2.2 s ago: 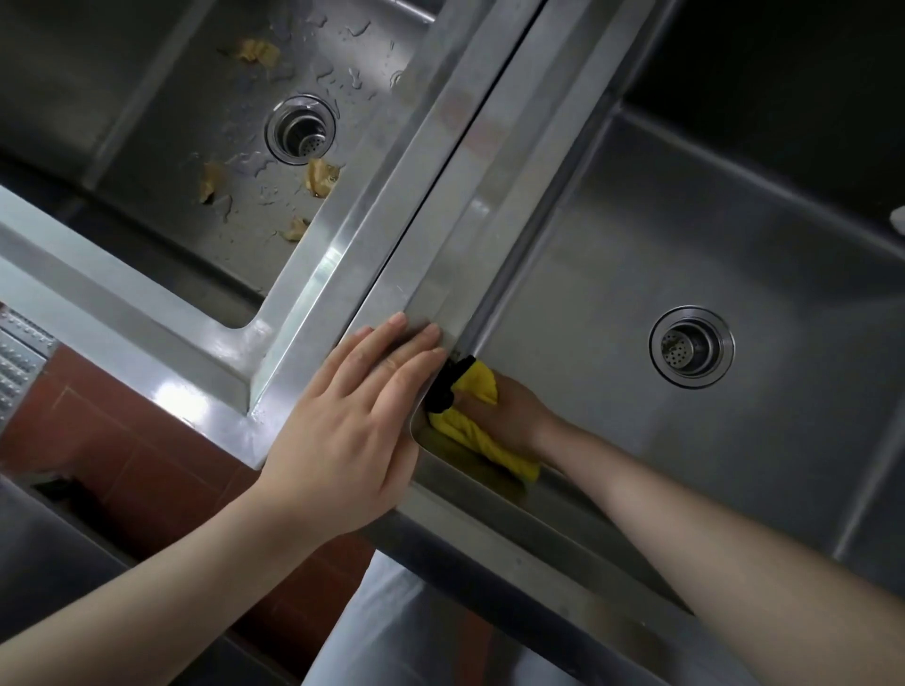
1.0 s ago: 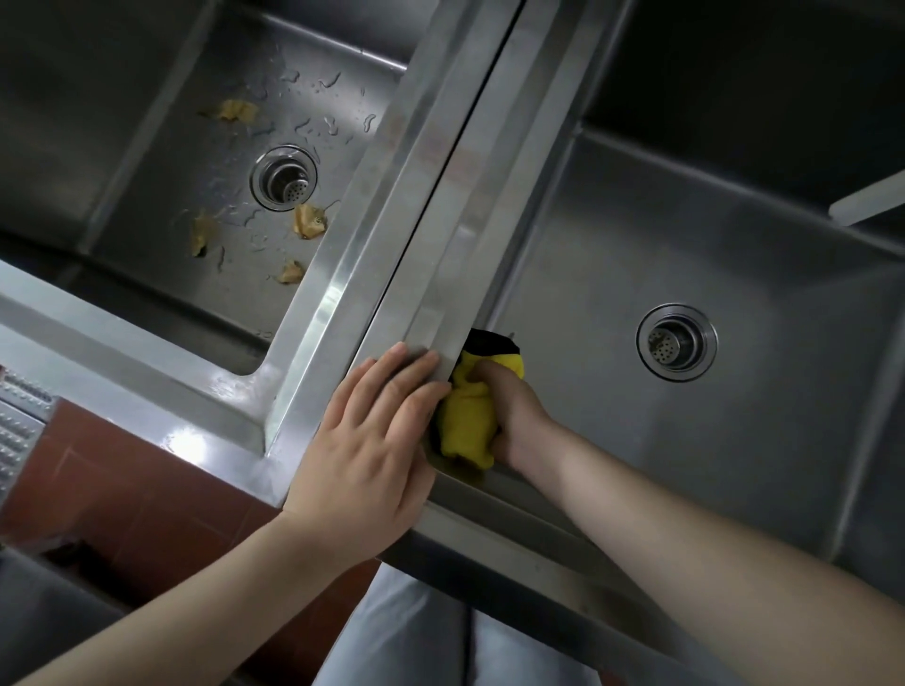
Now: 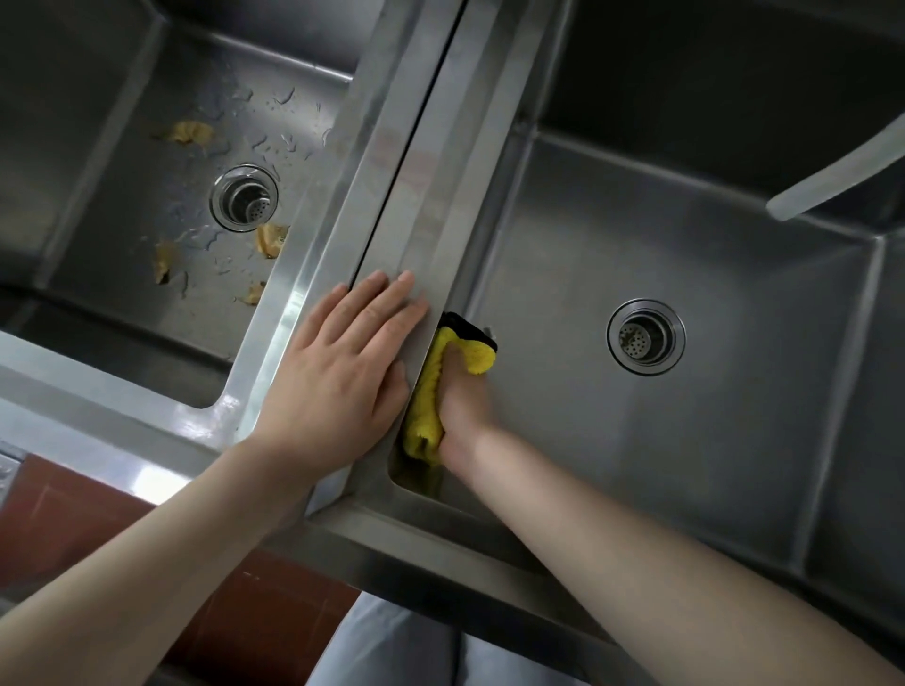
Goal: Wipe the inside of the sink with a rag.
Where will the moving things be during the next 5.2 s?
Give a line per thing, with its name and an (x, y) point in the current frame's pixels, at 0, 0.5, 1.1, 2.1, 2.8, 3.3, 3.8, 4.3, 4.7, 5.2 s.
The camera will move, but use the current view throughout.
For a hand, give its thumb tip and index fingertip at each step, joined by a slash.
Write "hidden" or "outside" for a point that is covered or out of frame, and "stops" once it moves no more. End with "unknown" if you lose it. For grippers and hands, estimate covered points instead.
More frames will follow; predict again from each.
yellow and black rag: (443, 382) (449, 375) (452, 369) (457, 342) (462, 332) (470, 324) (478, 295) (479, 276) (475, 278) (477, 288)
left hand: (396, 353)/(415, 301) (399, 356)/(419, 307) (401, 355)/(420, 305) (400, 358)/(419, 305) (399, 356)/(417, 304) (396, 346)/(411, 313) (427, 272)/(437, 222) (430, 265)/(453, 214) stops
right hand: (451, 346)/(435, 345) (454, 345)/(455, 347) (458, 326)/(444, 331) (460, 307)/(451, 302) (473, 313)/(467, 315) (482, 292)/(474, 308) (490, 256)/(474, 279) (487, 248)/(475, 247) (490, 255)/(483, 252) (495, 263)/(496, 273)

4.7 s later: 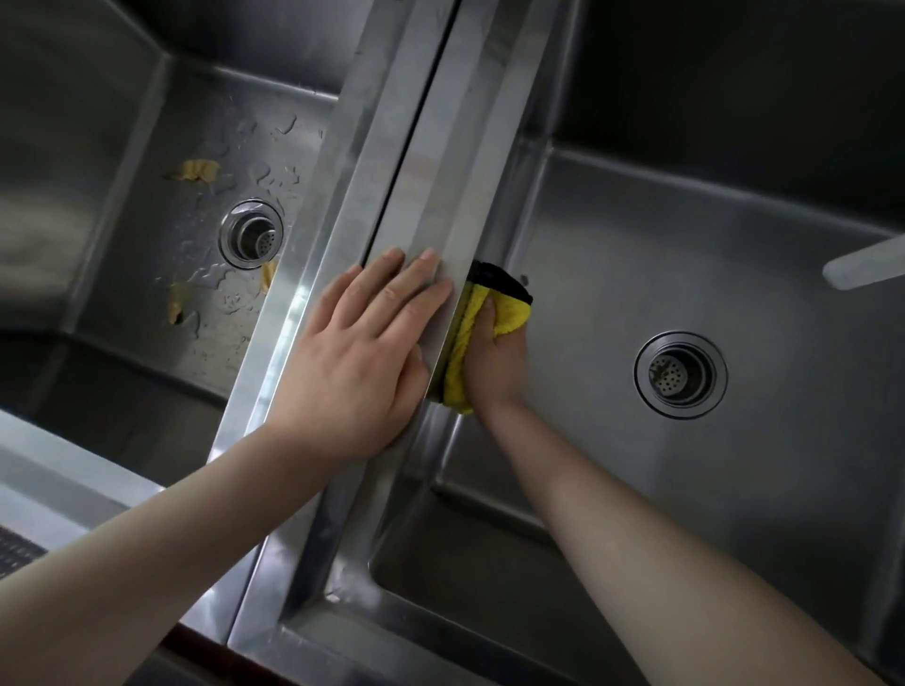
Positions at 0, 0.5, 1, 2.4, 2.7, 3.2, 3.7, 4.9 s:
yellow and black rag: (477, 328) (485, 327) (490, 312) (491, 292) (496, 293) (503, 296) (507, 266) (521, 214)
left hand: (412, 338)/(437, 276) (413, 336)/(437, 277) (413, 337)/(439, 278) (409, 341)/(437, 284) (419, 343)/(438, 283) (465, 281)/(469, 196) (461, 231)/(476, 166) (451, 232)/(477, 169)
right hand: (492, 302)/(485, 298) (503, 302)/(506, 308) (503, 274)/(485, 293) (509, 264)/(503, 272) (515, 267)/(521, 273) (518, 266)/(528, 273) (527, 217)/(503, 242) (529, 185)/(529, 178)

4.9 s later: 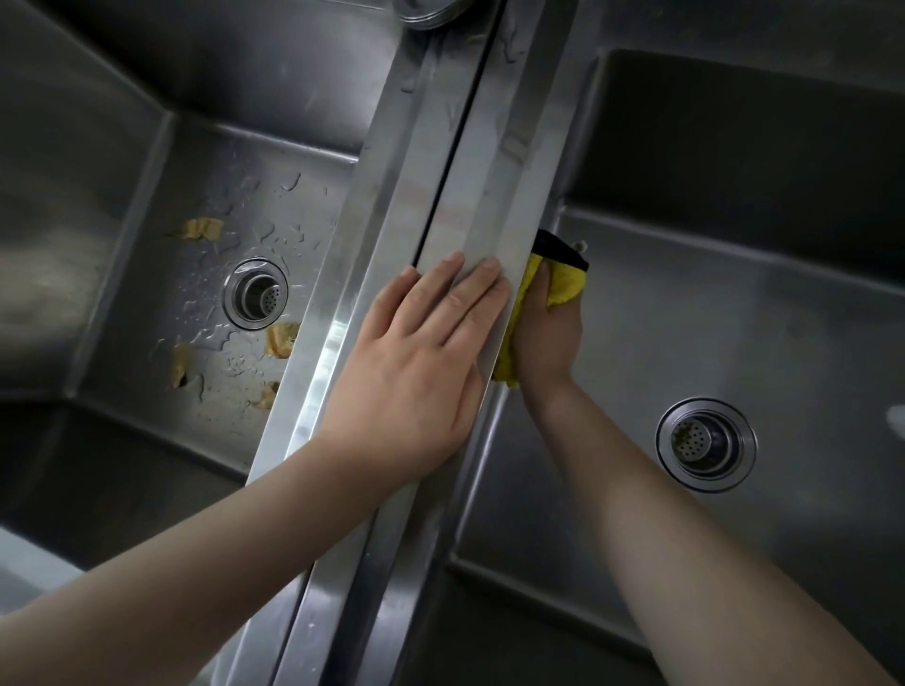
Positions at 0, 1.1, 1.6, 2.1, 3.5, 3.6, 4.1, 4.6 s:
yellow and black rag: (537, 293) (535, 312) (551, 275) (554, 247) (573, 222) (580, 206) (569, 214) (558, 250)
left hand: (469, 347)/(495, 275) (470, 345)/(497, 275) (469, 345)/(498, 274) (511, 272)/(518, 221) (538, 236)/(553, 159) stops
right hand: (546, 264)/(545, 257) (549, 270)/(546, 289) (553, 210)/(536, 234) (573, 205)/(557, 211) (594, 166)/(566, 177) (599, 138)/(576, 158) (582, 139)/(578, 171) (568, 184)/(579, 209)

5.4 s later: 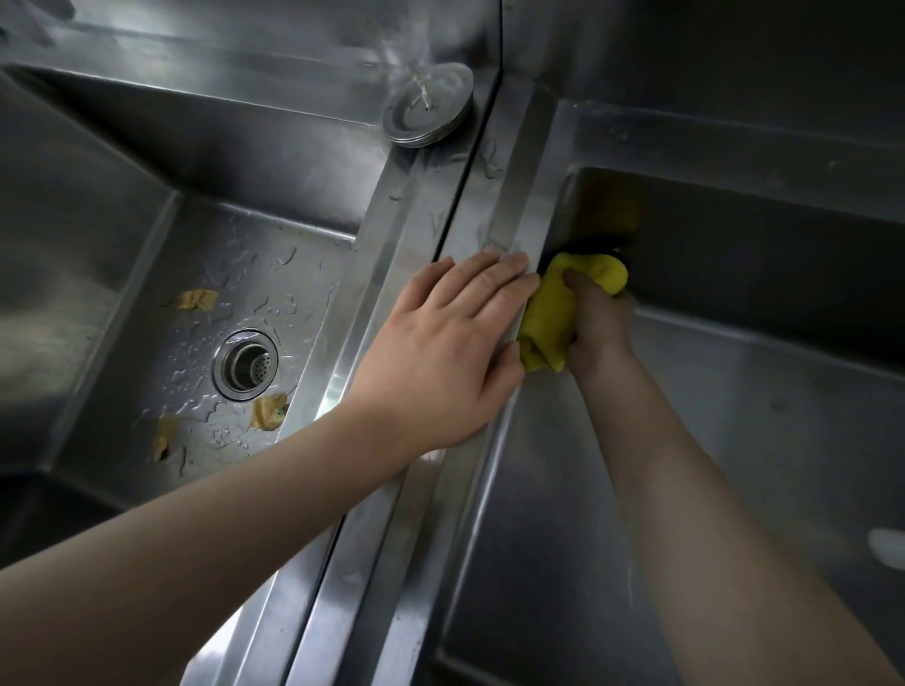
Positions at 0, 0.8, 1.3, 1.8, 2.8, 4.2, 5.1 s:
yellow and black rag: (561, 301) (608, 251) (598, 310) (633, 290) (668, 289) (578, 512) (683, 388)
left hand: (512, 337)/(526, 269) (508, 339)/(525, 271) (508, 339)/(525, 271) (509, 339)/(526, 271) (527, 354)/(527, 282) (516, 460)/(523, 408) (549, 551)/(543, 442)
right hand: (568, 270)/(596, 279) (588, 251)/(591, 220) (581, 341)/(564, 300) (611, 288)/(591, 274) (648, 301)/(615, 280) (582, 564)/(540, 528) (693, 424)/(684, 394)

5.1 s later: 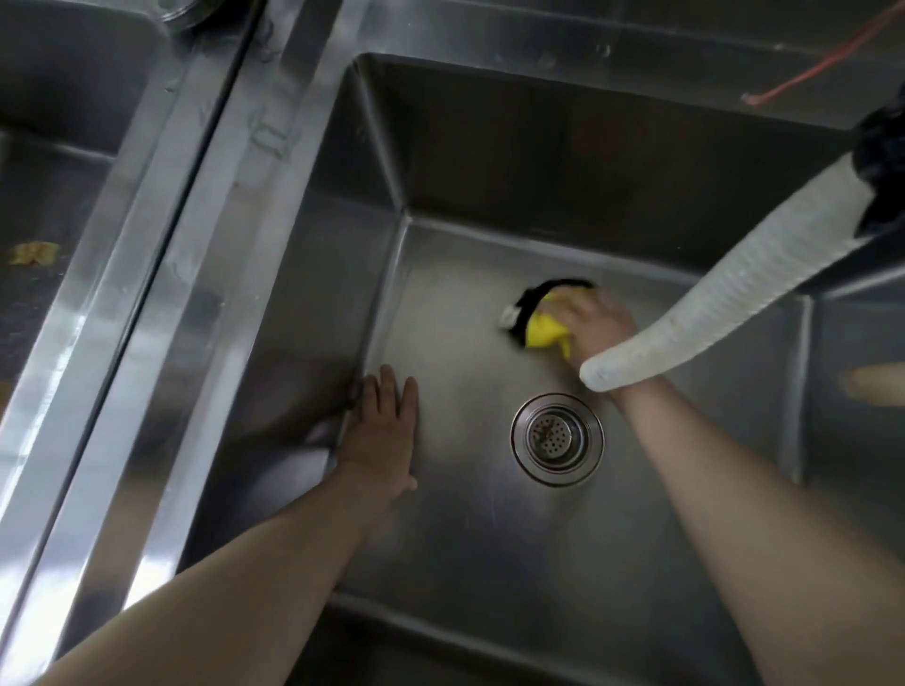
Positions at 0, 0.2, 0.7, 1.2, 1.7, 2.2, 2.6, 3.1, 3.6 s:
yellow and black rag: (549, 315) (649, 290) (578, 393) (566, 153) (527, 112) (501, 132) (502, 141) (512, 190) (544, 227)
left hand: (417, 478)/(407, 372) (416, 478)/(408, 372) (420, 486)/(407, 373) (416, 485)/(405, 371) (417, 483)/(407, 371) (417, 480)/(408, 373) (408, 451)/(407, 375) (415, 484)/(405, 373) (415, 484)/(406, 371)
right hand: (554, 346)/(555, 324) (659, 320)/(662, 285) (598, 413)/(578, 366) (595, 192)/(568, 113) (525, 126)/(486, 87) (491, 160)/(464, 107) (495, 177)/(459, 127) (503, 221)/(468, 197) (519, 249)/(514, 252)

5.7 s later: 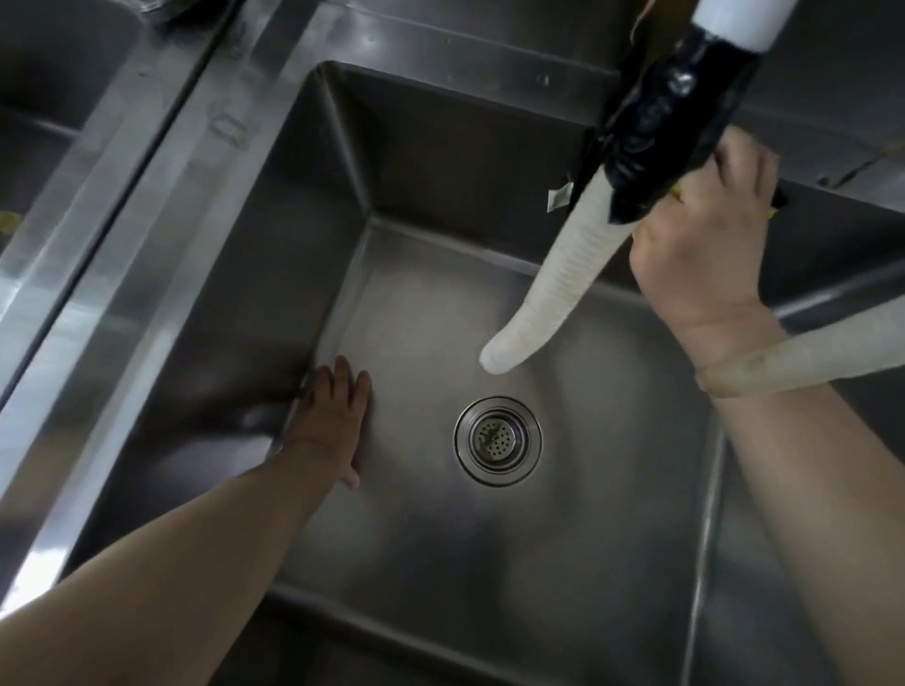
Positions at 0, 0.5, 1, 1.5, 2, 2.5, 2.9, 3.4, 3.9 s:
yellow and black rag: (676, 188) (624, 298) (638, 268) (670, 262) (710, 253) (662, 306) (679, 328) (725, 287) (682, 364)
left hand: (358, 480)/(356, 365) (358, 481)/(358, 367) (359, 479)/(358, 366) (361, 482)/(358, 365) (360, 480)/(358, 365) (358, 480)/(357, 366) (361, 482)/(359, 364) (362, 484)/(362, 368) (373, 444)/(362, 373)
right hand: (671, 173)/(642, 176) (627, 331)/(604, 298) (655, 292)/(623, 264) unknown

